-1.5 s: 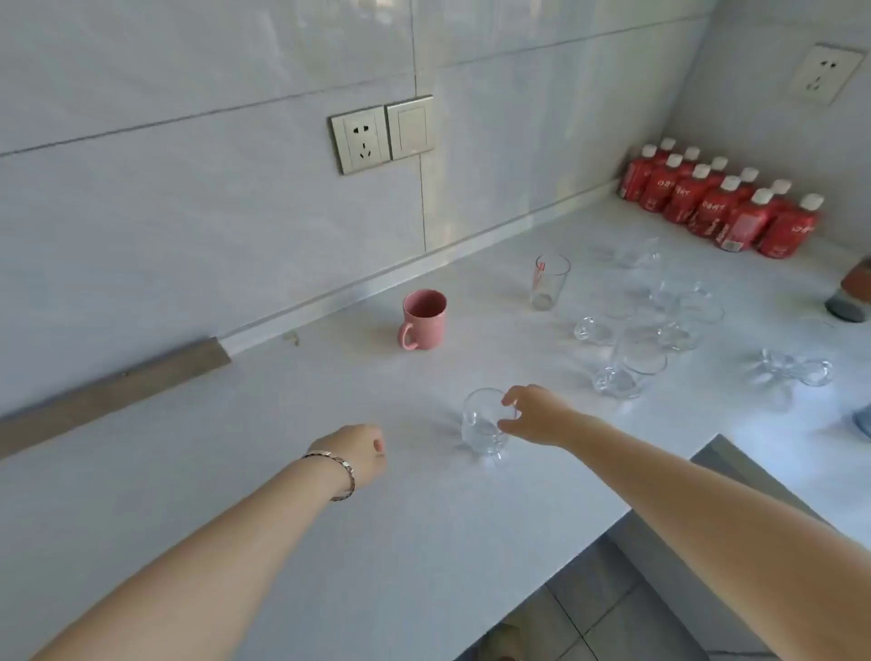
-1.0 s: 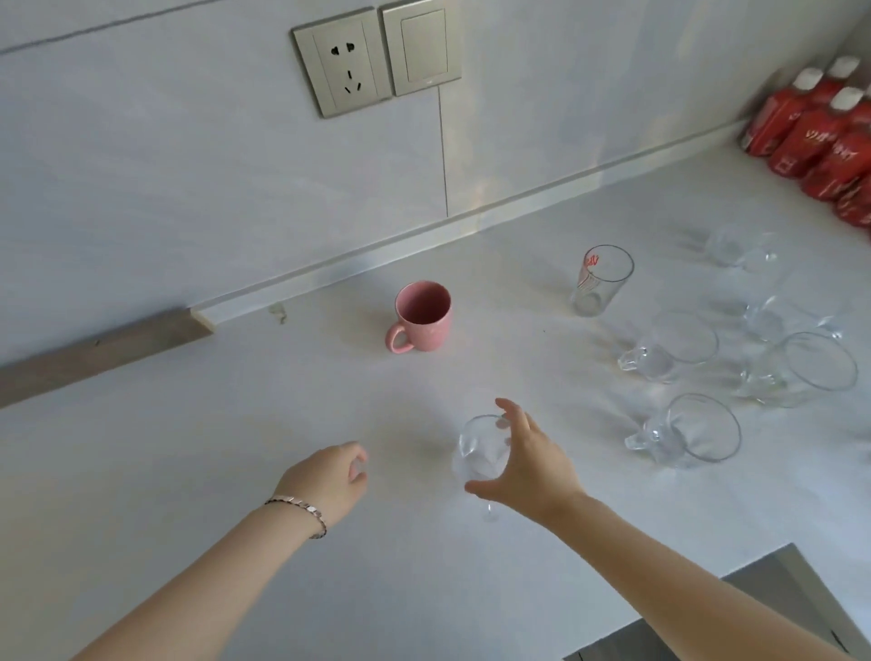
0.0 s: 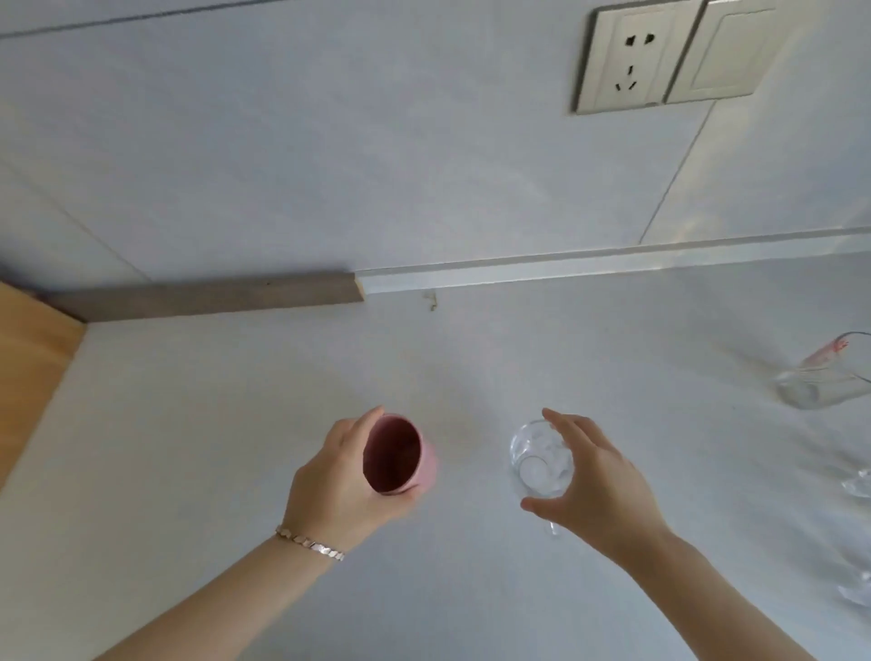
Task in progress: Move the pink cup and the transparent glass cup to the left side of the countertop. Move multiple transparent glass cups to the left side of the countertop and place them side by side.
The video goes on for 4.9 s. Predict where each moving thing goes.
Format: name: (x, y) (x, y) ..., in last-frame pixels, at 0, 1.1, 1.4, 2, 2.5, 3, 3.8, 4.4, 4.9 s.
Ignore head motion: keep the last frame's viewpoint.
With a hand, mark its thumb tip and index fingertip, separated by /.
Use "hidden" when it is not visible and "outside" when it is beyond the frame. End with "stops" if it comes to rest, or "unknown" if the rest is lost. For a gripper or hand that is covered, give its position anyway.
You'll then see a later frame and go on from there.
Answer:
pink ceramic mug: (399, 455) (71, 321) (81, 323) (73, 334) stops
clear glass mug: (540, 461) (151, 378) (134, 331) stops
clear glass mug: (859, 482) (859, 482) (859, 482) (859, 482) (859, 482) (859, 482) outside (803, 531) outside
clear glass mug: (857, 589) (857, 589) (857, 589) (857, 589) (857, 589) (857, 589) outside outside (558, 631)
left hand: (428, 493)/(391, 406) (72, 329)/(41, 301) (82, 330)/(43, 301) (86, 381)/(86, 364) (417, 485)/(407, 503) (751, 611)/(777, 647) outside outside/(843, 483) outside
right hand: (518, 498)/(539, 399) (105, 403)/(148, 335) (94, 349)/(129, 295) (183, 423)/(215, 401) (572, 602)/(594, 569) outside outside outside outside/(541, 575)

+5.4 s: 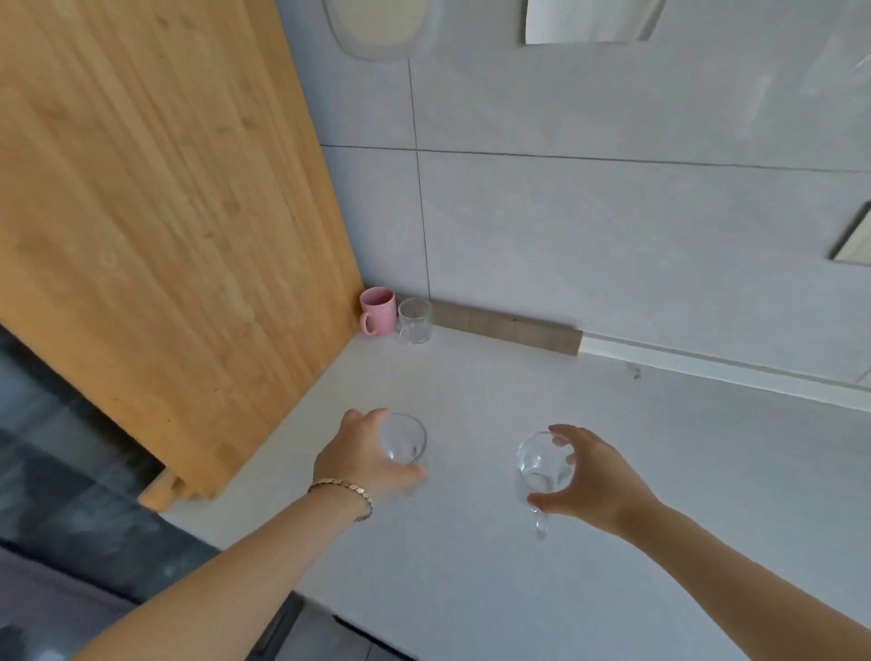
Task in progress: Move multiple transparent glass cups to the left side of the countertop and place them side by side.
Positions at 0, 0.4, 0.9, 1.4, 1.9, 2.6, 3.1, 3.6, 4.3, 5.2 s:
clear glass mug: (400, 442) (410, 353) (458, 325) stops
clear glass mug: (544, 466) (498, 391) (494, 378) (492, 350) (491, 335) stops
clear glass with red print: outside outside outside outside outside outside outside outside outside (361, 414)
clear glass mug: outside outside outside outside outside outside outside outside outside (506, 436)
left hand: (421, 463)/(392, 404) (426, 360)/(402, 332) (462, 325)/(447, 304) (463, 326)/(454, 297) (414, 361)/(410, 363) (807, 535)/(810, 545) outside outside outside (364, 431)/(368, 387)
right hand: (525, 498)/(543, 421) (478, 402)/(498, 351) (469, 373)/(500, 342) (471, 349)/(500, 321) (485, 353)/(510, 333) outside outside outside outside (492, 472)/(526, 410)

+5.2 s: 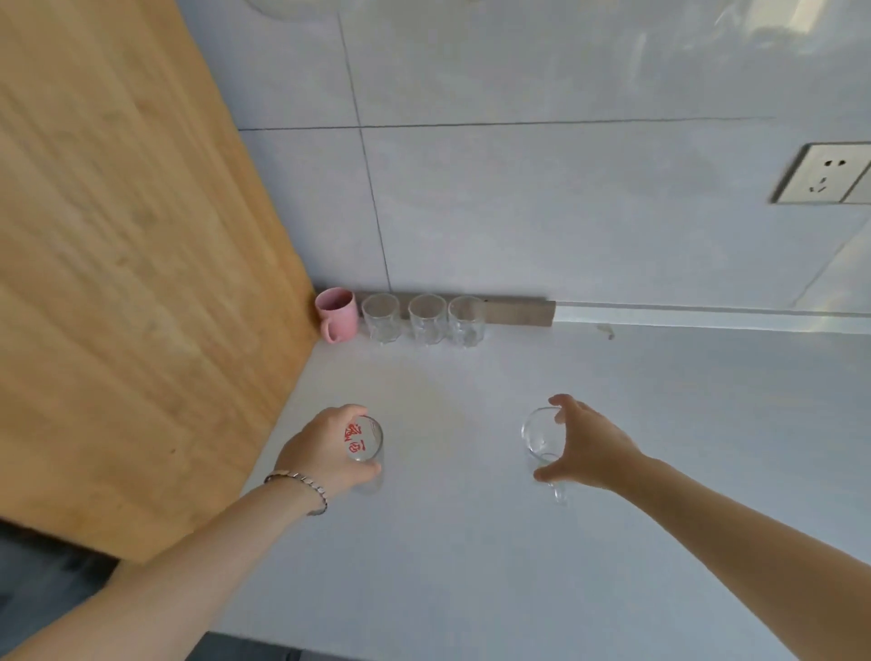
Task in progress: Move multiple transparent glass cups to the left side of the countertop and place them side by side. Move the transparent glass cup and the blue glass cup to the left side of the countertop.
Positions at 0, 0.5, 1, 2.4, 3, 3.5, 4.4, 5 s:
clear glass with red print: (362, 442) (350, 404) (340, 386) hidden hidden hidden hidden hidden
clear glass mug: (544, 436) (514, 339) (506, 319) stops
left hand: (381, 465)/(370, 412) (365, 403)/(353, 367) (353, 386)/(343, 359) (734, 478)/(729, 484) outside outside outside outside
right hand: (532, 475)/(546, 400) (497, 358)/(521, 322) (491, 343)/(529, 312) outside outside outside outside outside

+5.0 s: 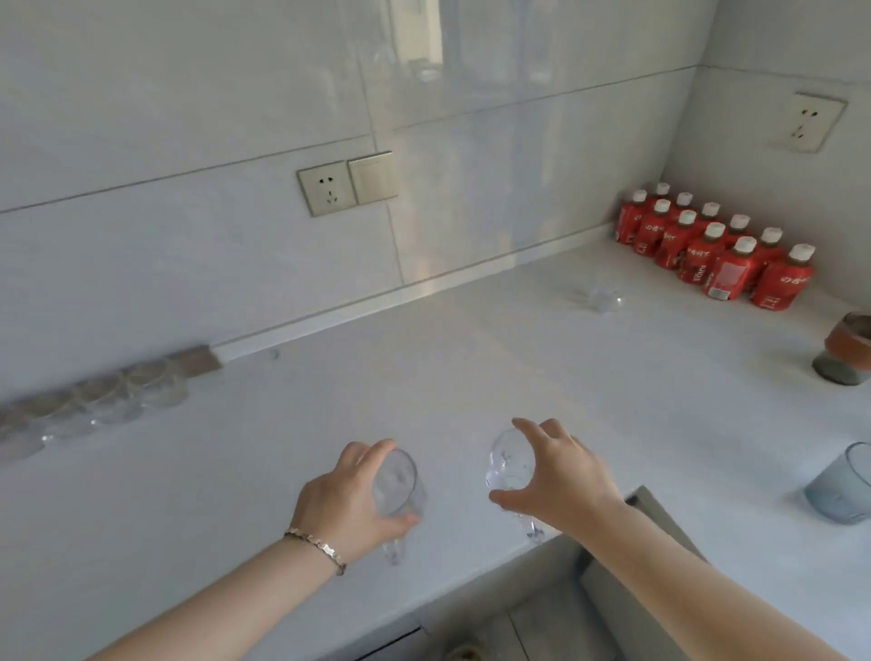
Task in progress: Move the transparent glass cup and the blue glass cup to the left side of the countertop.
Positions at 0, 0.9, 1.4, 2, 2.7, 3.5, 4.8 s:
clear glass mug: (396, 487) outside outside outside outside stops
clear glass mug: (513, 465) (47, 503) (52, 488) (15, 463) stops
clear glass mug: (606, 292) (606, 292) (606, 292) (606, 292) (606, 292) (606, 292) (691, 358)
left hand: (425, 512)/(399, 438) outside outside outside (141, 476)/(158, 468) (565, 403)/(564, 399) (715, 377)/(698, 329)
right hand: (484, 489)/(508, 408) outside/(45, 464) outside/(55, 452) outside/(37, 425) (236, 494)/(262, 474) (738, 492)/(738, 482) (839, 445)/(863, 417)

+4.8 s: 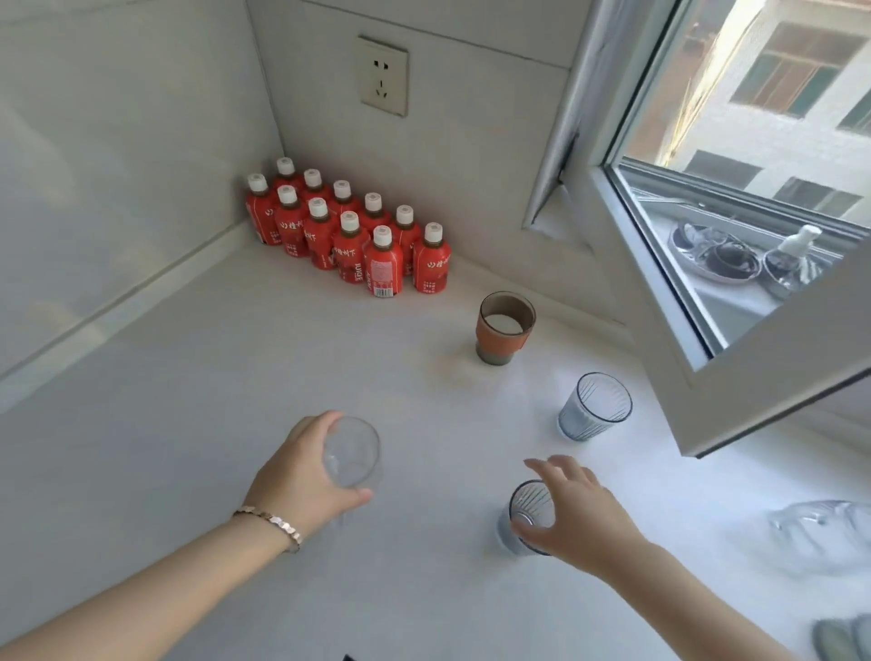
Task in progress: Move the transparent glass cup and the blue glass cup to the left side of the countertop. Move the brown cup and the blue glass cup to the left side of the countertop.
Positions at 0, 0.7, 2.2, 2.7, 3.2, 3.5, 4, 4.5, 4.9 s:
clear glass mug: (350, 452) outside hidden hidden hidden hidden hidden hidden hidden
blue ribbed glass: (529, 515) outside hidden hidden hidden hidden hidden hidden hidden
left hand: (374, 491)/(343, 412) outside unknown
right hand: (507, 515)/(519, 449) outside unknown

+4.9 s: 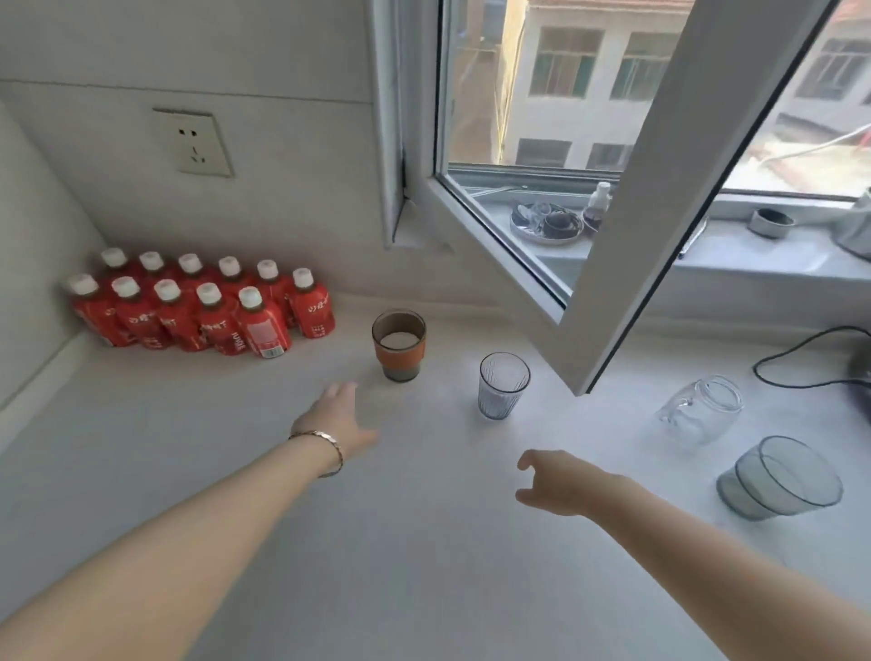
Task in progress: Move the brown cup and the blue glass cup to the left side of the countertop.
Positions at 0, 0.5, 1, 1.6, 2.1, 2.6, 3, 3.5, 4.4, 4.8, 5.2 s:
brown cup with orange band: (399, 345) (406, 352) (379, 431) outside hidden hidden hidden hidden hidden hidden hidden
blue ribbed glass: (501, 386) (501, 386) (501, 391) (438, 639) hidden hidden hidden hidden hidden hidden hidden
left hand: (377, 427)/(352, 384) (424, 358)/(388, 318) (402, 435)/(363, 377) outside unknown
right hand: (518, 488)/(518, 460) (497, 432)/(533, 411) (477, 393)/(521, 364) outside/(410, 598) unknown

